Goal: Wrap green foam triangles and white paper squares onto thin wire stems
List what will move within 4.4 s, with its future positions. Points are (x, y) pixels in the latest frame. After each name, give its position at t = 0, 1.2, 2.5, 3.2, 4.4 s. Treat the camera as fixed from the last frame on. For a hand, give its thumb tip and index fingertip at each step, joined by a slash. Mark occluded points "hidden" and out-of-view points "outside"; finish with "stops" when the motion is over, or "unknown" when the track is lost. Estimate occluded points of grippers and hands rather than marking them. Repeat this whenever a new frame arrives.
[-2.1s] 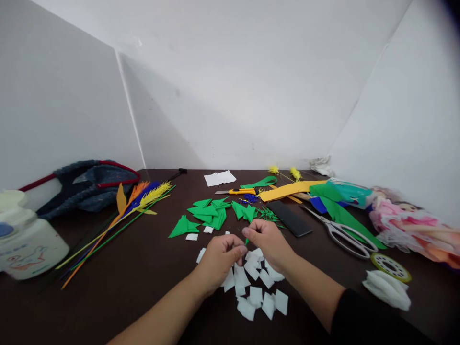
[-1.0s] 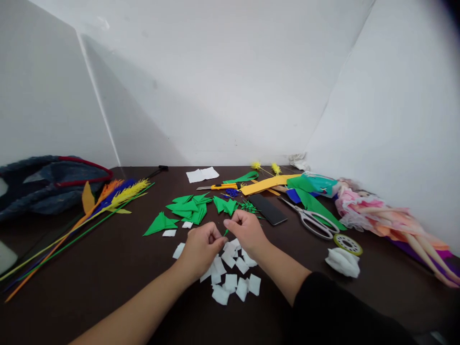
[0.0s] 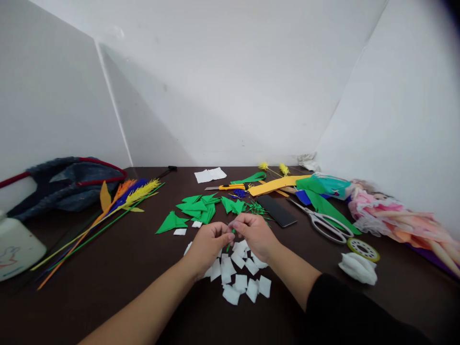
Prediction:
twisted green paper piece: (231, 240) (232, 234) (235, 228) (238, 231) (226, 231)
right hand: (233, 225)/(234, 230) (230, 222)/(240, 227) (238, 216)/(232, 219) (236, 217)/(249, 227) (228, 223)/(225, 224)

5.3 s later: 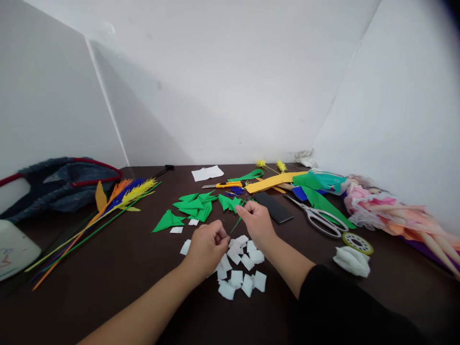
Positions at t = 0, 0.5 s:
left hand: (227, 238)/(224, 245) (232, 230)/(231, 235)

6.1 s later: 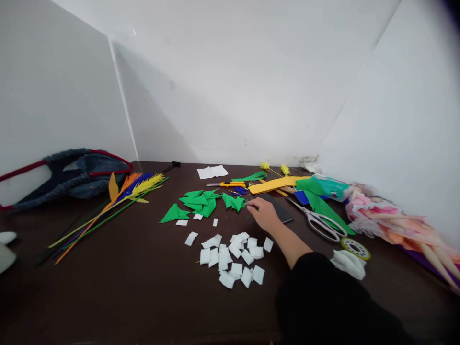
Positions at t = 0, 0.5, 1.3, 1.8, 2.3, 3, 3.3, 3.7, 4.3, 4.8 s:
small white paper piece: (215, 222) (215, 222) (218, 215) (223, 212) (226, 214) (230, 224) (228, 219) (231, 216) hidden hidden
right hand: (249, 207)/(245, 207) (245, 212)/(241, 213) (234, 217)/(229, 215) (226, 216)/(222, 215) (229, 215)/(227, 218) (227, 230)/(233, 226) (229, 220)/(229, 219) (234, 215)/(234, 220) (235, 210)/(237, 216) (227, 227)/(224, 229)

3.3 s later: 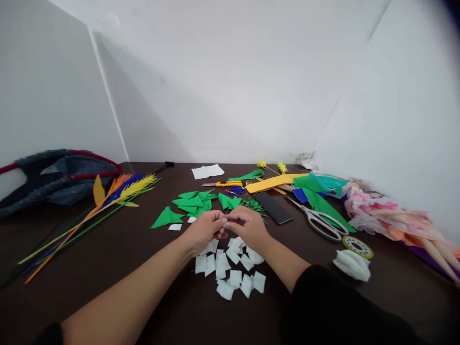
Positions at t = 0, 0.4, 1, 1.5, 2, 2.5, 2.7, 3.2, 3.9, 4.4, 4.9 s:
white paper square: (212, 246) (212, 246) (212, 246) (212, 246) (215, 242) (223, 226) (226, 222) (222, 218) (218, 222) stops
left hand: (230, 218)/(223, 226) (228, 215)/(225, 227) (215, 240)/(212, 237) (211, 233)/(212, 235) (213, 235)/(216, 237) (223, 222)/(224, 223) (226, 223)/(227, 220) (224, 216)/(222, 219) (221, 221)/(218, 229) (222, 222)/(214, 231) (222, 214)/(216, 228)
right hand: (225, 224)/(225, 223) (231, 218)/(230, 224) (231, 212)/(234, 219) (224, 231)/(220, 233) (224, 238)/(222, 239) (227, 225)/(227, 224) (228, 222)/(231, 218) (225, 224)/(222, 216) (222, 225)/(216, 222) (220, 226)/(220, 228) (221, 223)/(216, 216)

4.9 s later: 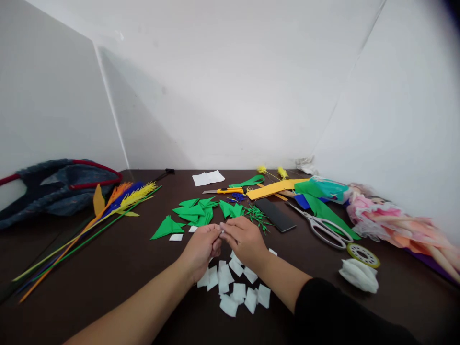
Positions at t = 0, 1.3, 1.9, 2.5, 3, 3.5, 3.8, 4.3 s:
white paper square: (221, 230) (231, 229) (228, 232) hidden hidden hidden hidden hidden
green foam triangle: (165, 227) (165, 227) (165, 227) (165, 227) (171, 226) (186, 212) (207, 215) (224, 227)
left hand: (225, 224)/(219, 239) (233, 223)/(227, 236) (227, 230)/(225, 244) (162, 216)/(160, 218) (169, 228)/(166, 229) (191, 214)/(188, 218) (211, 215)/(209, 225) (225, 222)/(219, 234)
right hand: (224, 234)/(218, 226) (231, 233)/(225, 223) (232, 233)/(229, 238) (234, 228)/(239, 232) (232, 230)/(229, 233) (235, 226)/(242, 229) (233, 230)/(234, 233) (232, 228)/(233, 231)

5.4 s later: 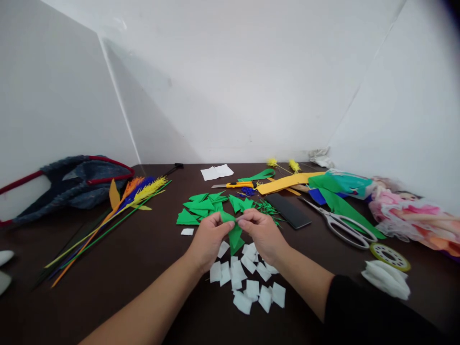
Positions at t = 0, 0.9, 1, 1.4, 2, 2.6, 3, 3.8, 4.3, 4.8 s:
green foam triangle: (234, 233) (231, 232) (231, 233) (234, 238) (239, 237) (238, 236) (235, 242) (232, 237) (234, 238) (236, 239)
right hand: (239, 223)/(239, 222) (243, 219)/(240, 220) (242, 222)/(240, 221) (240, 228)/(241, 225) (246, 227)/(238, 226) (247, 230)/(248, 233) (241, 236)/(244, 236) (242, 233)/(242, 236) (240, 226)/(232, 228) (246, 227)/(244, 228)

